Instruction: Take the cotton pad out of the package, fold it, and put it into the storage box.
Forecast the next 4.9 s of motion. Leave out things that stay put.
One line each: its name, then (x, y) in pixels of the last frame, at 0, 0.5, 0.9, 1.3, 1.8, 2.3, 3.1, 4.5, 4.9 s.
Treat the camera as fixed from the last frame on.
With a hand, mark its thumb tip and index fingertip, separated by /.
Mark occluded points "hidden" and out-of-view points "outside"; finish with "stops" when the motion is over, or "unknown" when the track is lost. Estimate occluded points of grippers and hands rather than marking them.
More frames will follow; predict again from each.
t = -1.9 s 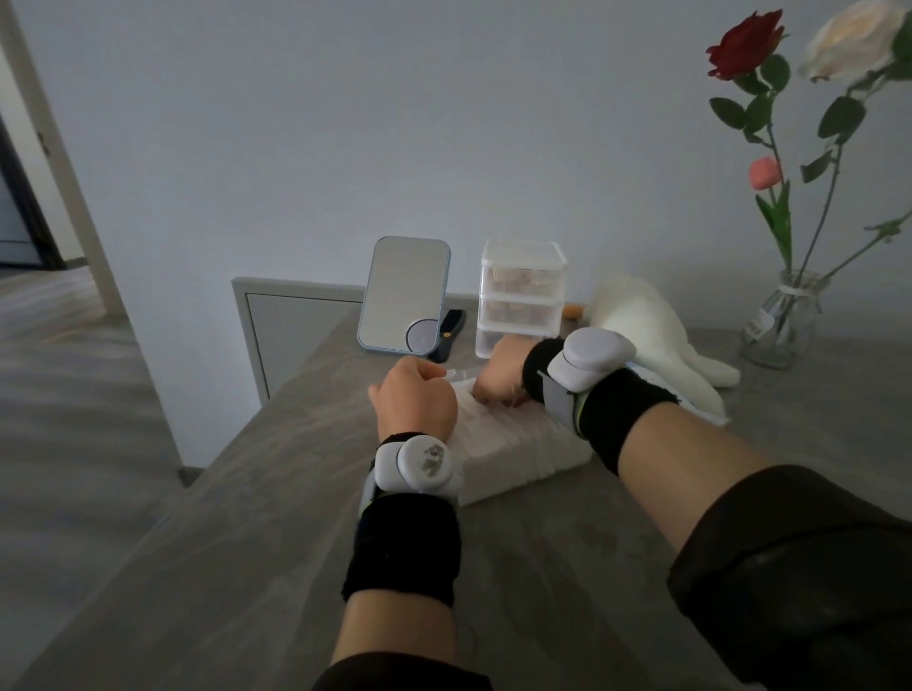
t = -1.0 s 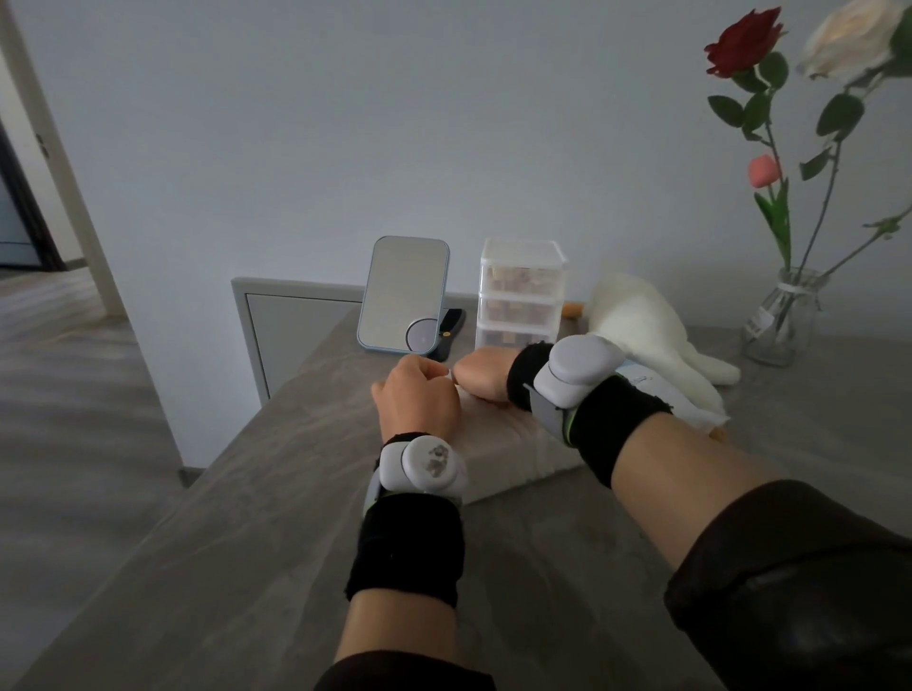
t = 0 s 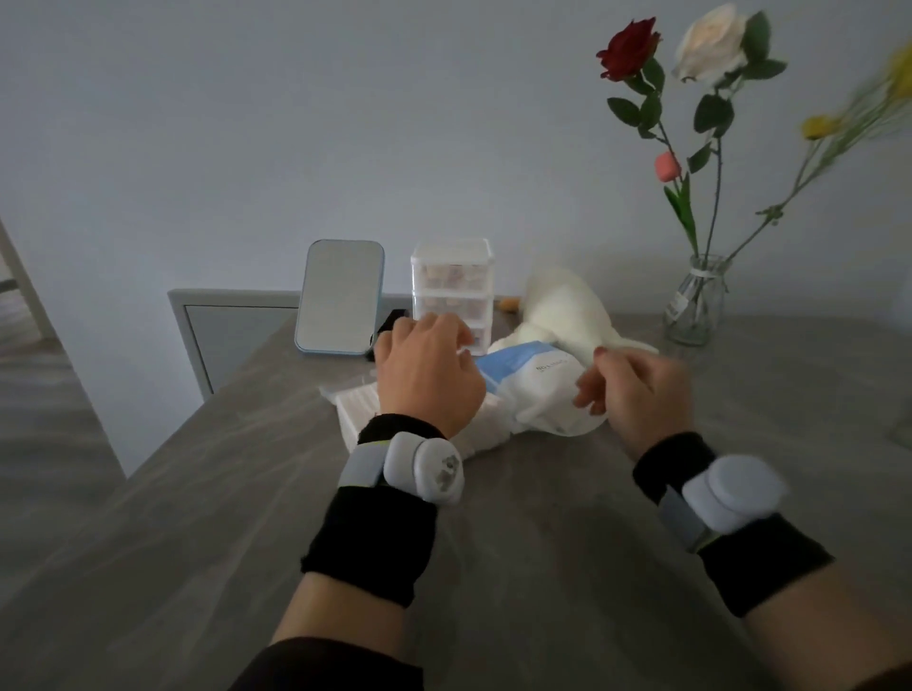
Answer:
blue and white cotton pad package: (536, 382) (555, 374) (553, 379) (556, 379) (559, 381) (552, 385) stops
white cotton pad: hidden hidden hidden hidden (600, 360) (563, 359) (567, 350) hidden hidden
left hand: (461, 351)/(470, 338) (530, 384)/(516, 401) (525, 383)/(519, 400) (530, 383)/(522, 398) (539, 394)/(525, 402) (559, 346)/(550, 363) (440, 302)/(444, 311) (404, 394)/(414, 399) (385, 390)/(399, 374)
right hand: (600, 352)/(583, 388) (562, 397)/(561, 375) (562, 415)/(567, 380) (567, 400)/(571, 391) (591, 354)/(600, 368) (583, 341)/(565, 358) (581, 341)/(578, 370) (434, 363)/(430, 376) (414, 380)/(421, 390)

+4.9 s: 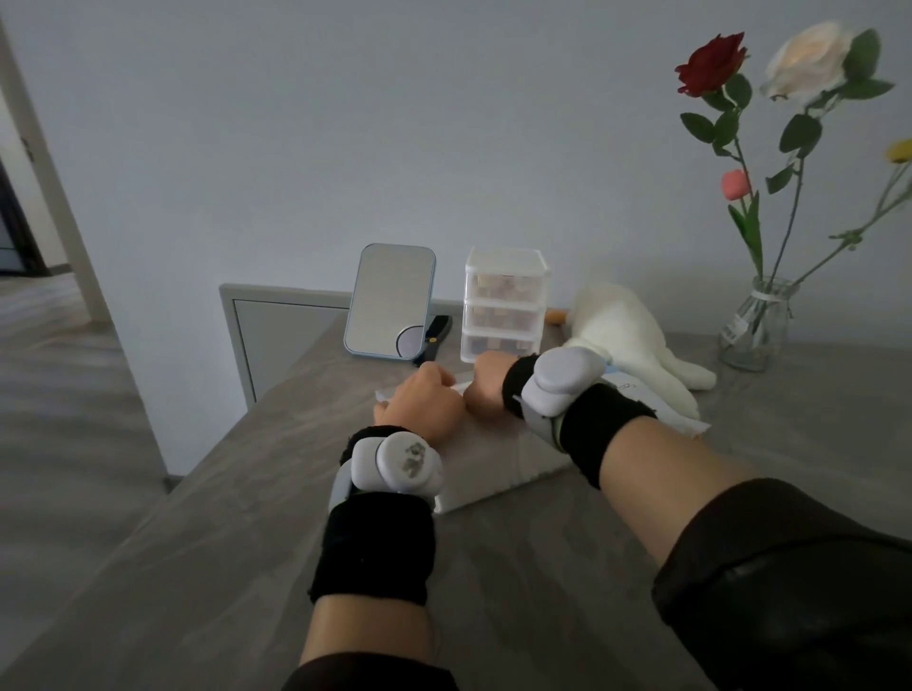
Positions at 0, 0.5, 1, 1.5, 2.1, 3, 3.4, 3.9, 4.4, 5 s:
blue and white cotton pad package: (644, 398) (644, 398) (644, 398) (644, 398) (644, 398) (626, 406) (618, 405) (630, 403) (646, 397) (639, 394)
left hand: (444, 400)/(457, 384) (432, 399)/(450, 384) (431, 400)/(457, 388) (435, 408)/(471, 387) (461, 386)/(488, 360) (520, 379)/(490, 429) (526, 386)/(484, 429) (603, 387)/(578, 395) (639, 432)/(605, 428) (618, 423)/(604, 443)
right hand: (473, 391)/(478, 401) (485, 394)/(491, 394) (478, 384)/(479, 396) (470, 375)/(467, 403) (552, 324)/(535, 370) (670, 446)/(649, 432) (622, 443)/(637, 431) (623, 427)/(628, 441) (628, 434)/(642, 458) (615, 420)/(622, 421)

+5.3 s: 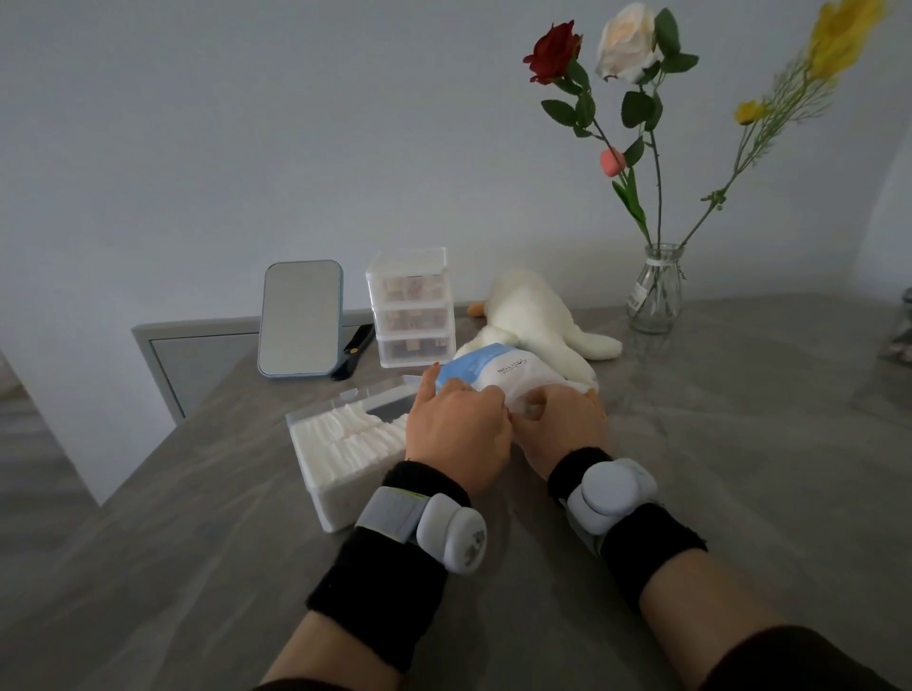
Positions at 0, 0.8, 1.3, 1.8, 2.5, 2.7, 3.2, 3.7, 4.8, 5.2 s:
blue and white cotton pad package: (507, 376) (510, 377) (508, 376) (511, 377) (510, 390) (508, 399) (508, 404) (507, 417) stops
white cotton pad: hidden hidden hidden hidden (523, 380) (527, 381) (548, 375) (521, 340) (528, 358) (514, 361)
left hand: (502, 401)/(490, 423) (506, 402)/(495, 422) (498, 399)/(488, 422) (490, 398)/(487, 415) (475, 393)/(474, 420) (487, 386)/(486, 412) (491, 394)/(491, 414) (485, 393)/(501, 347) (485, 359)/(500, 351) (484, 355)/(495, 353)
right hand: (513, 401)/(526, 392) (517, 399)/(526, 424) (514, 400)/(523, 424) (508, 405)/(518, 393) (535, 396)/(546, 397) (551, 381)/(560, 378) (566, 357)/(581, 354) (542, 348)/(554, 338) (547, 331)/(543, 347) (532, 341)/(539, 344)

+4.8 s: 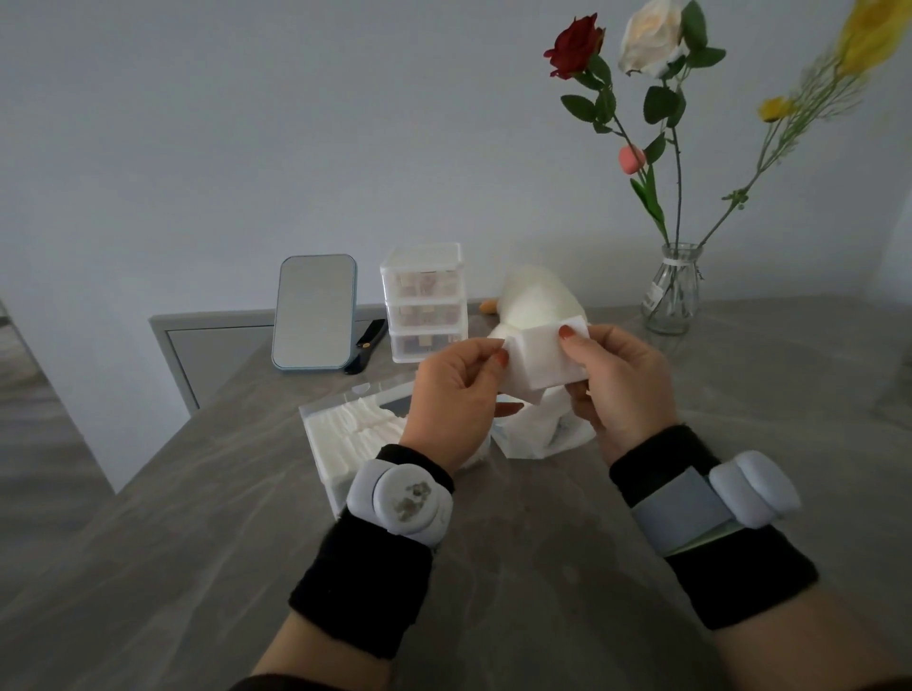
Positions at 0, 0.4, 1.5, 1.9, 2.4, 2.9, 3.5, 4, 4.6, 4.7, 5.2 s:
clear plastic storage box with hinged lid: (386, 446) (386, 446) (386, 446) (386, 446) (386, 446) (386, 446) (413, 433) (407, 435) (384, 445) (381, 447) (385, 453)
white cotton pad: (544, 356) (529, 359) (513, 366) (534, 339) (467, 338) (476, 364) (471, 362) (471, 368) (456, 377) (452, 380) hidden
left hand: (500, 356)/(516, 348) (499, 352)/(511, 350) (489, 344)/(511, 349) (420, 325)/(448, 328) (428, 355)/(444, 357) (452, 323)/(460, 377) (487, 347)/(472, 421) (474, 342)/(452, 416) (452, 364)/(440, 422) (452, 366)/(442, 427) (456, 372)/(423, 427)
right hand: (564, 328)/(560, 345) (549, 339)/(555, 342) (577, 316)/(560, 347) (543, 326)/(548, 338) (479, 328)/(498, 337) (495, 355)/(493, 373) (475, 390)/(479, 393) (467, 359)/(479, 372) (456, 381)/(462, 403) (450, 386)/(462, 402) (445, 390)/(459, 393)

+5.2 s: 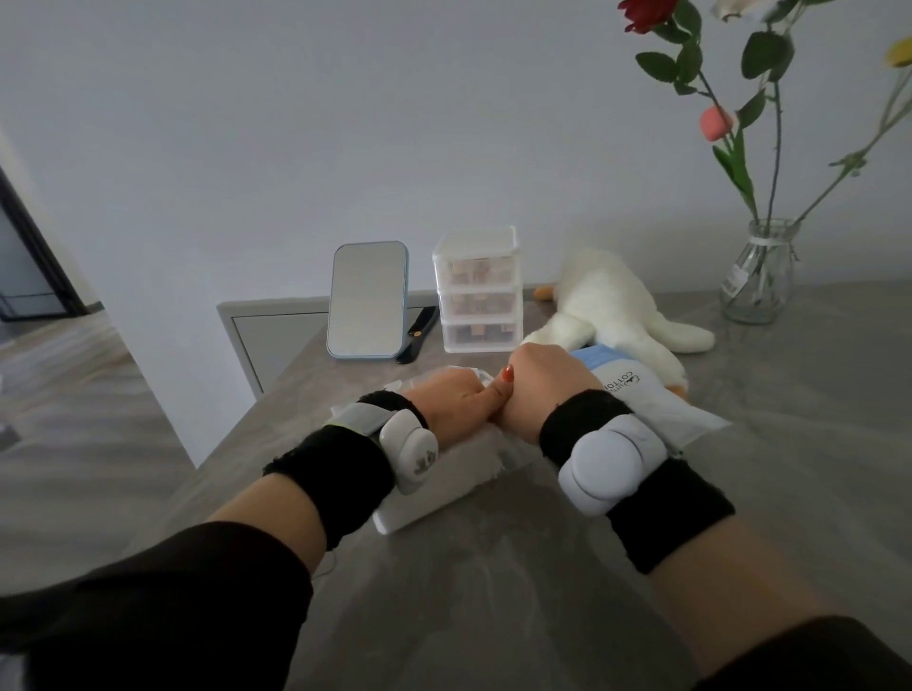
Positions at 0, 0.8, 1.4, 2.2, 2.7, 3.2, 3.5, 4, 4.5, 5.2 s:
blue and white cotton pad package: (636, 388) (636, 388) (636, 388) (636, 388) (636, 388) (678, 428) (665, 410) (658, 383) (656, 379) (635, 382)
left hand: (514, 368)/(478, 424) (515, 345)/(508, 416) (511, 322)/(500, 392) (502, 316)/(494, 406) (515, 332)/(493, 382) (627, 420)/(590, 373) (592, 405)/(582, 404) (603, 407)/(586, 412) (620, 422)/(589, 425) (595, 414)/(571, 380)
right hand: (502, 386)/(517, 391) (497, 394)/(517, 395) (516, 402)/(516, 417) (532, 375)/(521, 383) (523, 315)/(537, 325) (659, 385)/(672, 424) (654, 436)/(625, 416) (609, 425)/(621, 380) (617, 412)/(617, 410) (616, 411)/(610, 405)

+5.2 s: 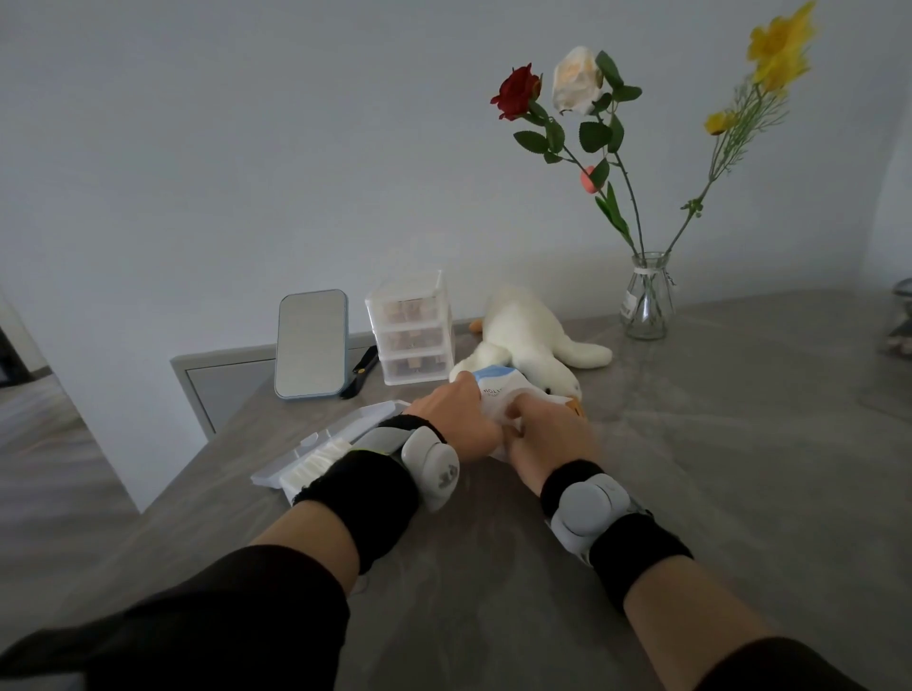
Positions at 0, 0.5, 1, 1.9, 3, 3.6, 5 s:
blue and white cotton pad package: (507, 392) (503, 396) (492, 402) (469, 431) stops
white cotton pad: hidden hidden (498, 405) (493, 385) (407, 368) (356, 412) (360, 438)
left hand: (492, 424)/(475, 398) (485, 427)/(476, 405) (466, 415)/(468, 399) (496, 371)/(493, 383) (300, 430)/(316, 425) (359, 449)/(374, 463) (296, 456)/(327, 426)
right hand: (511, 420)/(508, 415) (496, 413)/(501, 419) (514, 391)/(514, 401) (507, 357)/(516, 364) (417, 368)/(425, 373) (373, 412)/(379, 417) (381, 425)/(387, 436)

